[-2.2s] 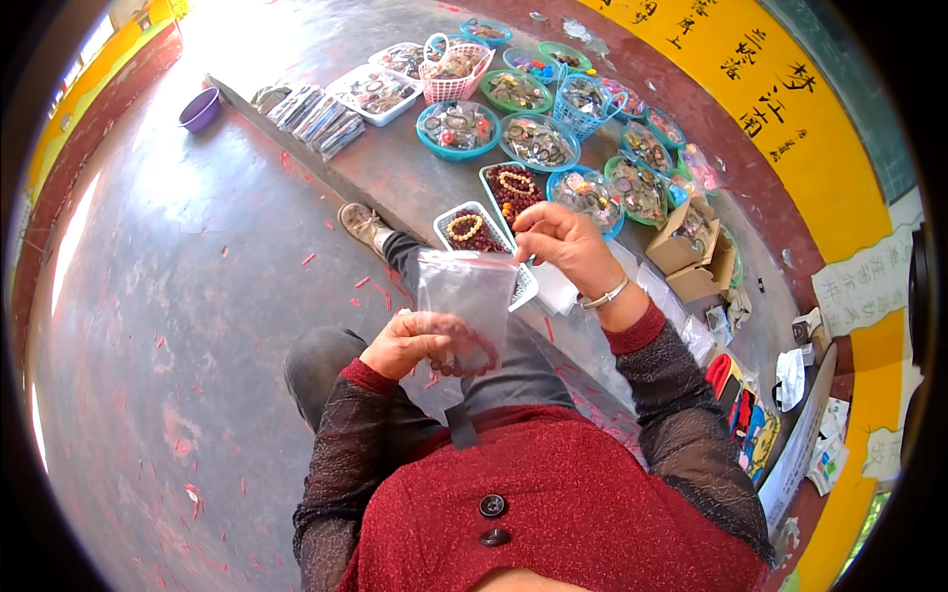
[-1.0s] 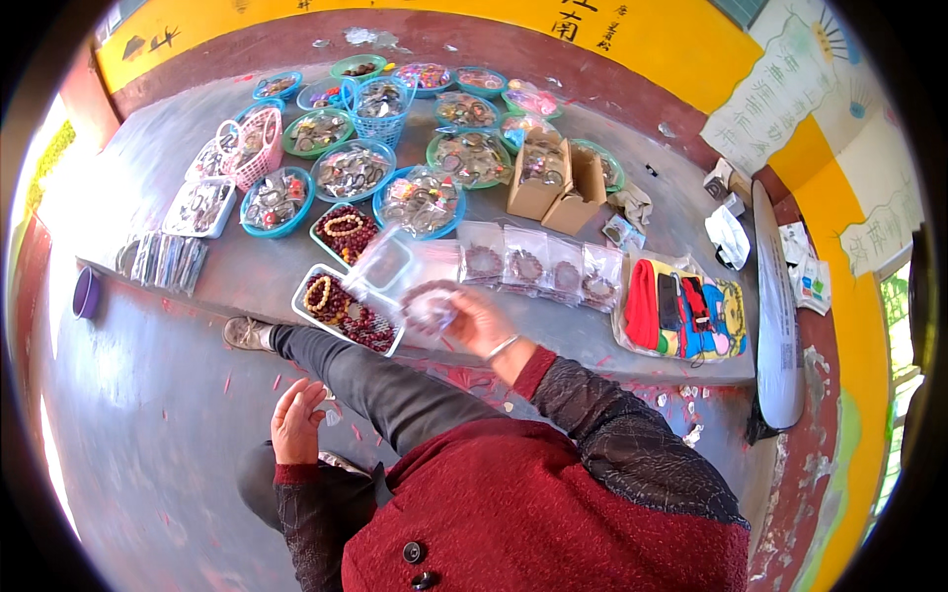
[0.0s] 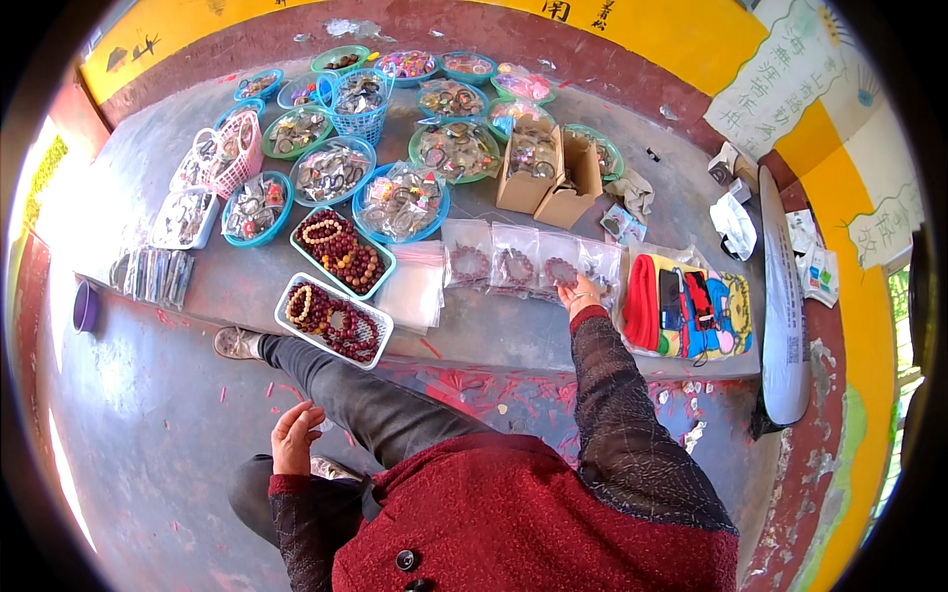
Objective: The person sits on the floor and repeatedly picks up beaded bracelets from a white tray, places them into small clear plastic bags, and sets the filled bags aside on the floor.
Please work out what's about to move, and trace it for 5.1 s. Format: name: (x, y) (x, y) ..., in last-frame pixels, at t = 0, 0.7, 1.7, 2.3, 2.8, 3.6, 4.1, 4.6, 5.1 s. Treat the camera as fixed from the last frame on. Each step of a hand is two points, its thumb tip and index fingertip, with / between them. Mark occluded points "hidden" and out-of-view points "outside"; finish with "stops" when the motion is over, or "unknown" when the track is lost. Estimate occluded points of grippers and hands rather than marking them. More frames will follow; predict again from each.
small clear zip bag: hidden hidden hidden (426, 289) (316, 380) (320, 430) (329, 439) stops
left hand: (304, 413)/(309, 404) (308, 419)/(314, 407) (296, 409)/(312, 416) (301, 410)/(315, 418) (288, 403)/(323, 404) (311, 434)/(321, 424) (314, 440)/(319, 433) (303, 433)/(281, 412) (312, 436)/(303, 430)
right hand: (579, 271)/(572, 276) (562, 292)/(563, 287) (437, 314)/(439, 321) (456, 305)/(458, 304) (364, 363)/(357, 366) (327, 426)/(306, 403) (327, 428)/(326, 430) (322, 428)/(324, 423) (319, 428)/(322, 420)

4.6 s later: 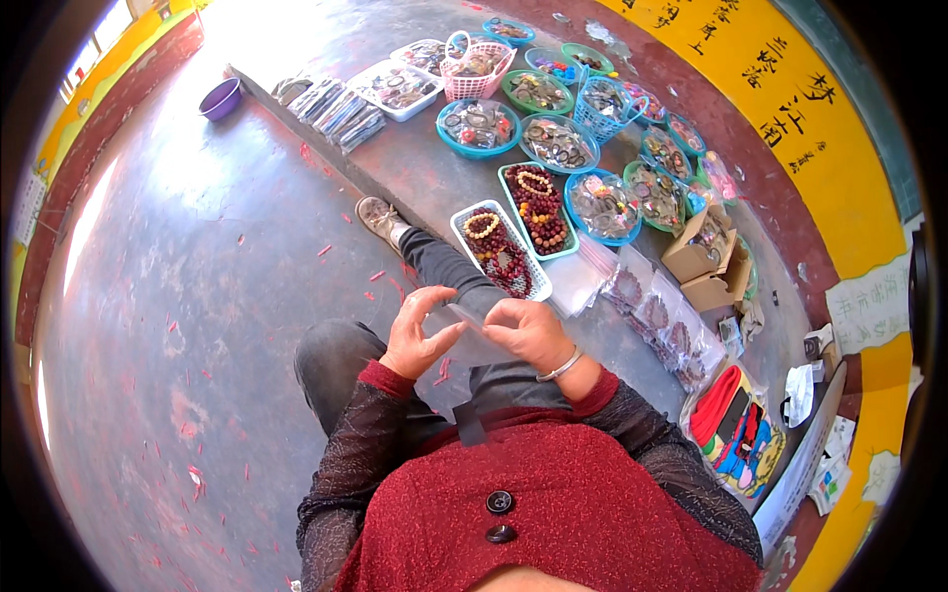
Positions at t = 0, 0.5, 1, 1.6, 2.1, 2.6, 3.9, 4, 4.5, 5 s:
small clear zip bag: (471, 337) (469, 341) (448, 327) (459, 329) (461, 323) (467, 335) (456, 317) (445, 322) (444, 302) (449, 301)
left hand: (457, 325)/(451, 295) (455, 334)/(453, 324) (446, 315)/(443, 309) (459, 318)/(461, 308) (460, 324)/(463, 315) (465, 330)/(471, 321) (429, 318)/(431, 307) (427, 314)/(428, 307) (427, 304)/(423, 300) (430, 302)/(429, 300)
right hand: (487, 332)/(488, 329) (481, 330)/(488, 325) (466, 338)/(460, 318) (468, 336)/(466, 325) (481, 320)/(481, 314) (478, 332)/(476, 322) (456, 336)/(443, 318) (471, 308)/(463, 299) (507, 288)/(505, 270) (520, 266)/(522, 260)

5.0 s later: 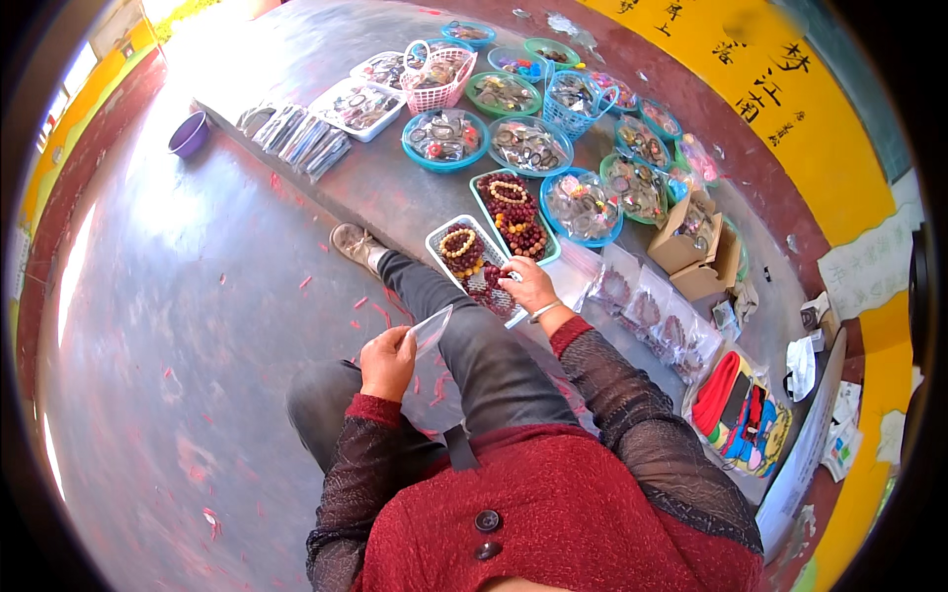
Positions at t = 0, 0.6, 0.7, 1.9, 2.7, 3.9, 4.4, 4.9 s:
small clear zip bag: (430, 330) (433, 338) (434, 336) (439, 336) (440, 349) (439, 366) (431, 331) (443, 317)
dark red bead bracelet: (498, 281) (525, 289) (513, 311) (491, 343) (444, 345) (430, 366) (442, 365) (450, 348)
left hand: (411, 334)/(409, 331) (414, 337)/(411, 333) (414, 334)/(412, 330) (418, 339)/(417, 334) (429, 345)/(433, 336) (406, 345)/(429, 349) (378, 314)/(406, 306) (427, 343)/(432, 336)
right hand: (501, 282)/(502, 274) (551, 264)/(523, 269) (544, 273)/(517, 280) (500, 330)/(474, 321) (458, 347)/(453, 338) (471, 355)/(450, 314) (458, 348)/(443, 341) (466, 317)/(453, 319)

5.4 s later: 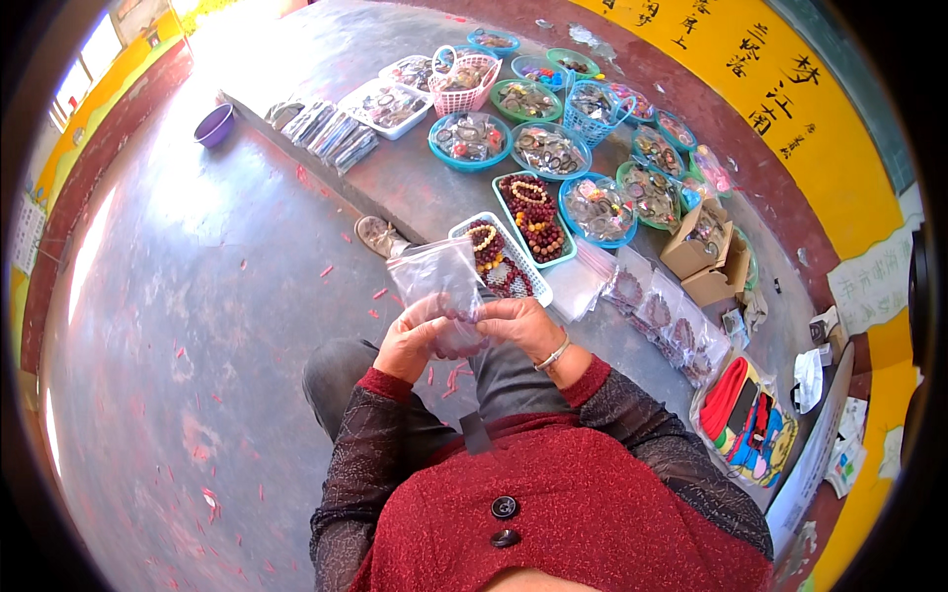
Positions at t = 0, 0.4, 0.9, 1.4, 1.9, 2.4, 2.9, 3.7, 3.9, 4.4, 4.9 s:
small clear zip bag: (441, 295) (441, 294) (461, 313) (476, 329) (475, 331) (479, 326) (438, 287) (467, 297) (473, 301) (587, 282) (661, 303)
dark red bead bracelet: (453, 326) (456, 326) (469, 346) (473, 357) (471, 356) (467, 354) (454, 325) (476, 329) (478, 336) (577, 309) (655, 316)
left hand: (439, 318)/(450, 303) (442, 322)/(457, 309) (466, 341)/(480, 330) (475, 356)/(490, 341) (476, 353)/(489, 342) (476, 351)/(489, 339) (430, 312)/(448, 306) (436, 308)/(457, 308) (439, 313)/(456, 313) (432, 314)/(446, 316) (445, 323)/(454, 327)
right hand: (481, 322)/(471, 314) (494, 295)/(484, 292) (515, 266)/(499, 260) (508, 311)/(500, 295) (505, 318)/(486, 287) (519, 315)/(528, 302) (492, 298)/(479, 300) (496, 303)/(487, 303) (491, 311)/(482, 309) (599, 293)/(589, 292) (668, 306)/(664, 308)

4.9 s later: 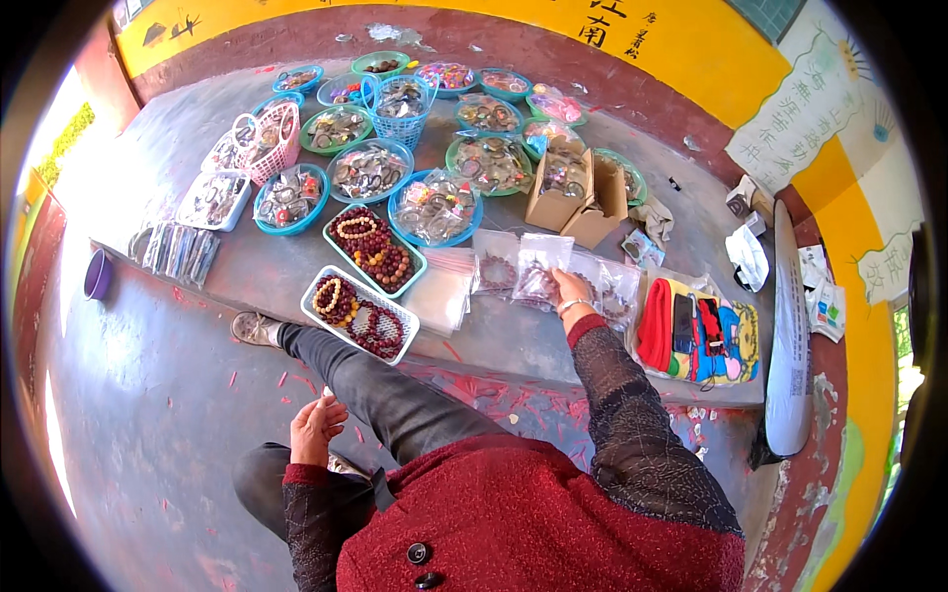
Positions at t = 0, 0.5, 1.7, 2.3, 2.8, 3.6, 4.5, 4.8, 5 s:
small clear zip bag: (541, 269) (496, 264) stops
dark red bead bracelet: (541, 284) (496, 274) stops
small clear zip bag: hidden hidden hidden hidden (445, 288) (345, 396) (355, 421) (349, 418) (348, 414)
left hand: (321, 401)/(333, 399) (326, 401)/(336, 400) (333, 404)/(343, 403) (337, 402)/(346, 400) (338, 402)/(348, 400) (311, 388)/(336, 390) (335, 412)/(350, 409) (333, 415)/(344, 410) (322, 410)/(320, 396)
right hand: (551, 268)/(548, 272) (512, 256)/(512, 262) (499, 269)/(500, 257) (443, 327)/(443, 322) (457, 308)/(454, 306) (383, 442)/(370, 438) (360, 397)/(359, 388) (363, 400)/(361, 400) (361, 400)/(362, 399)

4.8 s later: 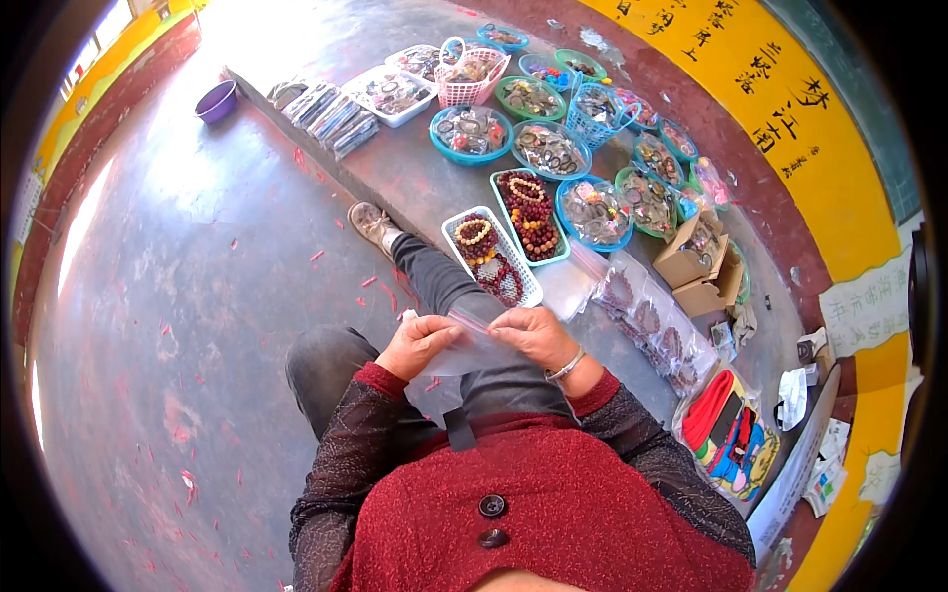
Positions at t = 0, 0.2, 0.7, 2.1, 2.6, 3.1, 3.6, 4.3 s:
small clear zip bag: (468, 342) (470, 338) (464, 338) (448, 339) (456, 335) (445, 336) (433, 321) (429, 310)
left hand: (455, 332)/(464, 333) (445, 322)/(447, 310) (450, 332)/(449, 302) (438, 327)/(443, 317) (441, 328)/(444, 316) (426, 318)/(427, 309) (408, 303)/(410, 298) (406, 296)/(407, 291)
right hand: (495, 332)/(491, 332) (495, 331)/(494, 331) (469, 347)/(482, 346) (451, 357)/(450, 349) (455, 365)/(451, 360) (446, 360)/(433, 343) (516, 289)/(513, 285) (515, 282)/(517, 276)

